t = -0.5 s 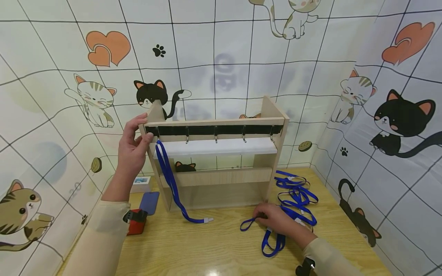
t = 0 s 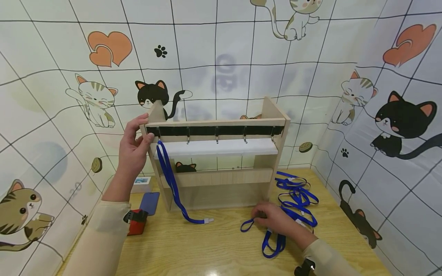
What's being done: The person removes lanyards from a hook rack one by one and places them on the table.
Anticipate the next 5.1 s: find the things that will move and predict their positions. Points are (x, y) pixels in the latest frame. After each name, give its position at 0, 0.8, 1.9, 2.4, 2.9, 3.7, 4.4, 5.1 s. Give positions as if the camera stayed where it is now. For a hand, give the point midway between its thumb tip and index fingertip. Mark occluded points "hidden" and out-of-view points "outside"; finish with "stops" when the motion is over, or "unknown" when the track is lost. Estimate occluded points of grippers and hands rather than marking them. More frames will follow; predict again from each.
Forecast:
blue lanyard with white clip: (172, 184) (172, 184) (159, 158) (158, 153) (172, 189) (209, 180) (231, 186) (215, 204)
blue lanyard with white clip: (271, 242) (271, 225) stops
right hand: (255, 219) (204, 182) (157, 161) (157, 161) (166, 157) (213, 142) (232, 149) (214, 173)

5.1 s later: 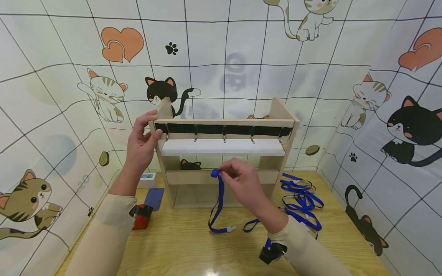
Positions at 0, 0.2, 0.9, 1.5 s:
blue lanyard with white clip: (220, 203) (220, 209) (222, 224) (219, 226)
right hand: (221, 172) (223, 181) (227, 208) (227, 217)

